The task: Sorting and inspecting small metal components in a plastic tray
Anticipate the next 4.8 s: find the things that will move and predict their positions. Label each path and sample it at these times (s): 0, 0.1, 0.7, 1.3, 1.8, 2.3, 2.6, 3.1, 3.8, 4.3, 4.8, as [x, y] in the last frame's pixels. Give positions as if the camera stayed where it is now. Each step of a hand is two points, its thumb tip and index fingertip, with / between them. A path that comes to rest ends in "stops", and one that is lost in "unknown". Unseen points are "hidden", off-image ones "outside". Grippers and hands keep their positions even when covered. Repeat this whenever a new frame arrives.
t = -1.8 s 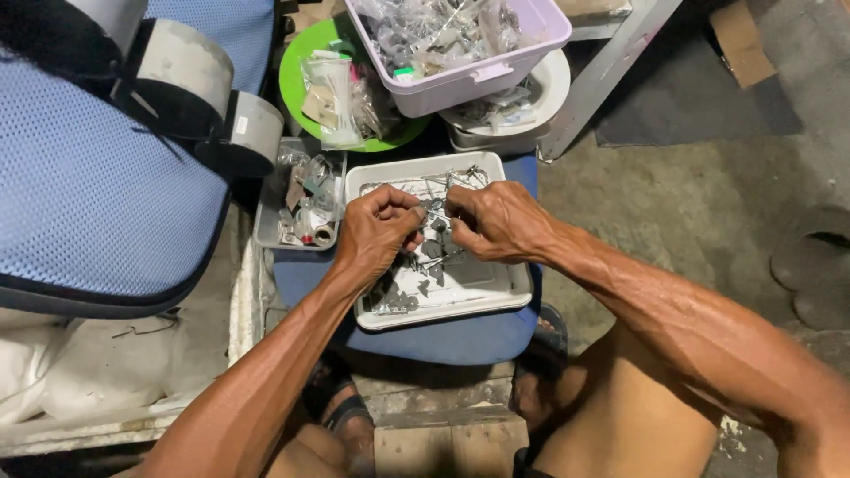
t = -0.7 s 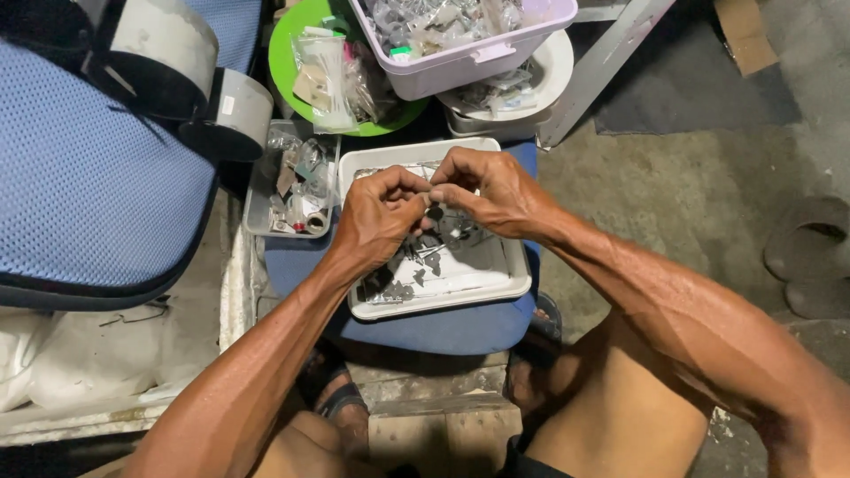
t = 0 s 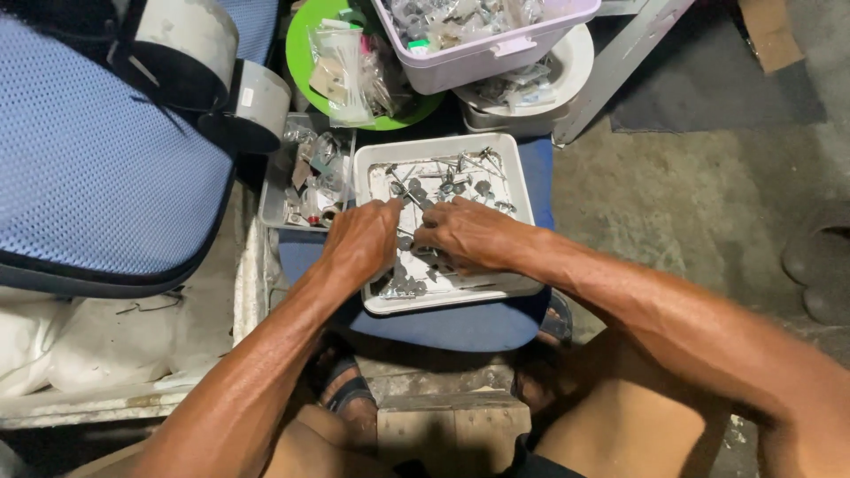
silver roofing nail: hidden hidden hidden hidden hidden hidden hidden [481, 183] [453, 182] [449, 182] [445, 171]
left hand: [383, 239]/[395, 227] [391, 248]/[410, 236] [391, 253]/[394, 251] [376, 183]/[396, 177] [420, 201]/[425, 193] [413, 216]/[408, 215] [411, 221]/[420, 212] [422, 213]/[422, 218] [436, 183]/[437, 179] [434, 179]/[440, 175] [433, 167]/[438, 165]
right hand: [453, 257]/[425, 246] [464, 252]/[444, 237] [474, 183]/[461, 167] [477, 194]/[476, 179] [474, 192]/[467, 180] [512, 218]/[512, 212] [509, 211]/[506, 211] [497, 192]/[496, 187] [470, 190]/[467, 189] [461, 188]/[459, 191] [455, 184]/[445, 156]

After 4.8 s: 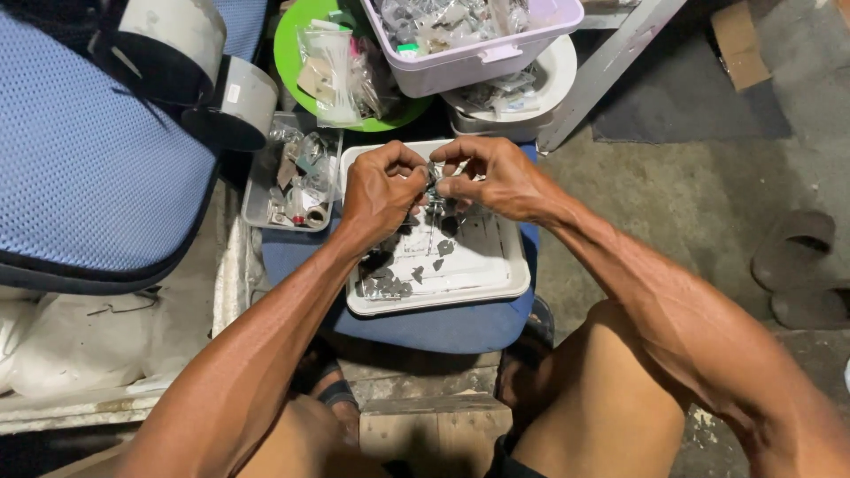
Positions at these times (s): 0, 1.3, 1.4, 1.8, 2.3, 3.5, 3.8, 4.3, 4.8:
silver roofing nail: hidden [471, 184] [473, 181] [442, 192] [431, 189] hidden hidden hidden hidden
left hand: [421, 172]/[426, 170] [399, 221]/[403, 217] [402, 219]/[407, 216] [408, 201]/[415, 187] [412, 198]/[420, 186] [431, 224]/[440, 218] [448, 231]/[452, 223] [444, 191]/[447, 196] [446, 198]/[445, 197]
right hand: [442, 189]/[433, 161] [480, 194]/[480, 187] [481, 189]/[480, 184] [452, 202]/[450, 203] [446, 205]/[445, 205] [475, 239]/[467, 233] [473, 242]/[469, 240] [482, 212]/[478, 214] [474, 207]/[468, 208]

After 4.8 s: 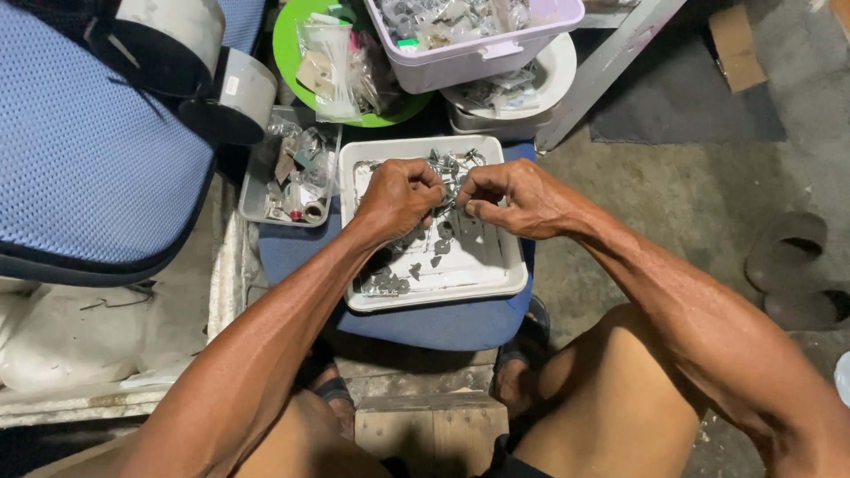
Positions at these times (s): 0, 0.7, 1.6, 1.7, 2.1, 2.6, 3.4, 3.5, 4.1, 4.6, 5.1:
silver roofing nail: hidden hidden [466, 157] [462, 161] [467, 160] [473, 163] [425, 179] [424, 182] [424, 173] [425, 179] hidden
gray round washer: hidden hidden hidden hidden hidden [420, 191] [414, 174] [415, 175] [418, 168] [421, 180] hidden
left hand: [442, 195]/[441, 195] [404, 204]/[408, 203] [432, 232]/[439, 230] [439, 234]/[448, 230] [441, 231]/[450, 231] [419, 201]/[424, 188] [409, 173]/[409, 170] [412, 175]/[414, 171] [414, 167]/[417, 162] [414, 181]/[421, 173] [394, 212]/[394, 212]
right hand: [470, 205]/[464, 206] [475, 195]/[467, 191] [475, 161]/[480, 155] [476, 161]/[483, 153] [478, 162]/[481, 153] [474, 163]/[473, 147] [443, 192]/[433, 178] [441, 193]/[431, 181] [438, 186]/[429, 171] [435, 181]/[436, 178] [452, 223]/[449, 216]

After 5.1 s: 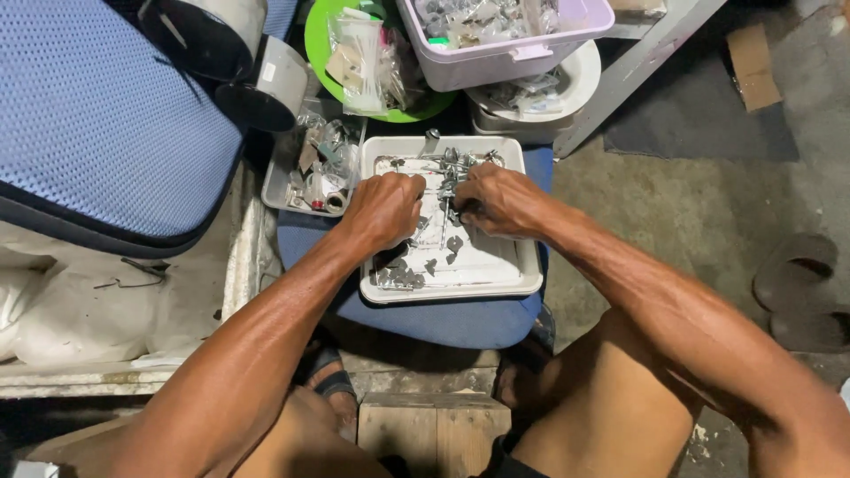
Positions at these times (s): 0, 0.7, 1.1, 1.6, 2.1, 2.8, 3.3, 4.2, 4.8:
silver roofing nail: hidden [488, 167] [492, 172] [487, 170] [463, 171] [463, 173] [447, 159] hidden hidden
left hand: [412, 207]/[411, 207] [453, 213]/[460, 205] [433, 200]/[443, 195] [443, 189]/[444, 194] [434, 186]/[438, 180] [439, 185]/[443, 180] [439, 154]/[443, 150] [422, 218]/[413, 212] [453, 233]/[454, 224]
right hand: [468, 221]/[466, 214] [489, 174]/[492, 173] [493, 179]/[490, 176] [485, 178]/[480, 176] [455, 182]/[451, 178] [461, 180]/[455, 177] [455, 157]/[432, 135] [466, 209]/[451, 195] [490, 174]/[487, 170]

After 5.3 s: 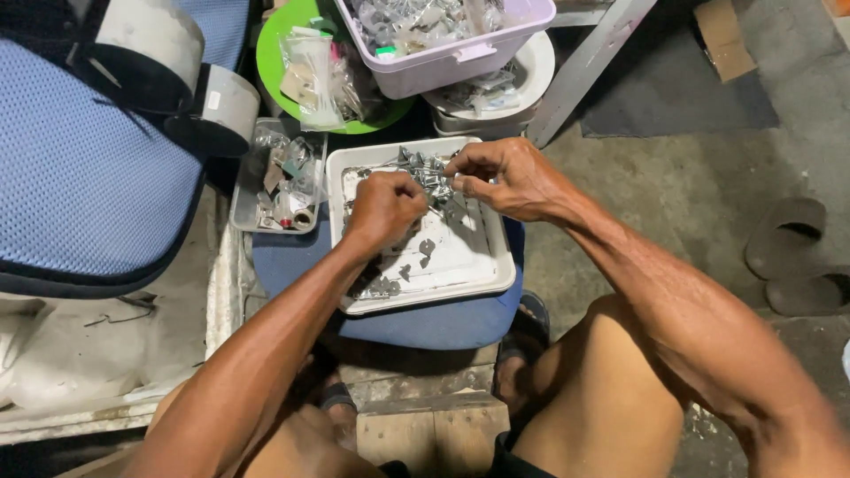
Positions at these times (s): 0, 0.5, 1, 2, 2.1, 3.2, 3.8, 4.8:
silver roofing nail: [449, 178] [417, 196] [415, 187] hidden hidden hidden hidden hidden
left hand: [423, 202]/[427, 204] [399, 197]/[397, 191] [407, 192]/[412, 188] [386, 240]/[387, 232] [388, 238]/[388, 232] [395, 216]/[399, 211] [425, 228]/[414, 234] [416, 191]/[422, 187]
right hand: [457, 179]/[446, 174] [431, 196]/[420, 194] [422, 198]/[412, 175] [454, 205]/[444, 196] [463, 212]/[447, 201] [443, 193]/[442, 182] [455, 200]/[456, 192] [449, 200]/[444, 195]

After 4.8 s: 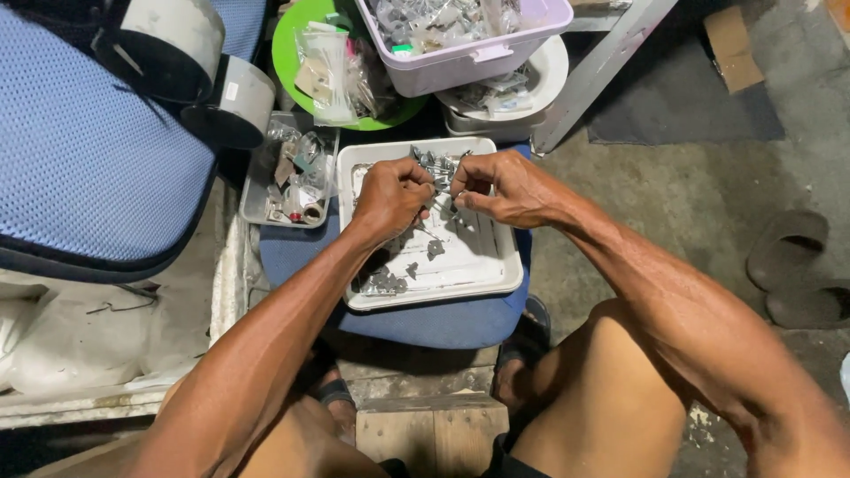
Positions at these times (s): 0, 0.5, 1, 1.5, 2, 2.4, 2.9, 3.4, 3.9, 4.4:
silver roofing nail: [454, 198] [423, 195] hidden hidden hidden hidden hidden hidden hidden hidden
silver roofing nail: hidden hidden hidden hidden [445, 234] [467, 166] [472, 182] [472, 182] [469, 183] [460, 179]
left hand: [428, 190]/[433, 187] [418, 195]/[431, 189] [368, 203]/[376, 201] [390, 201]/[403, 193] [386, 209]/[382, 202] [417, 193]/[432, 176] [413, 206]/[414, 199] [408, 179]/[412, 151] [430, 190]/[428, 188] [436, 193]/[440, 193]
right hand: [462, 200]/[457, 195] [430, 197]/[431, 188] [421, 223]/[415, 218] [457, 228]/[456, 226] [463, 233]/[462, 228] [477, 170]/[473, 164] [476, 181]/[474, 184] [478, 180]/[475, 183] [474, 180]/[471, 183] [466, 177]/[463, 182]

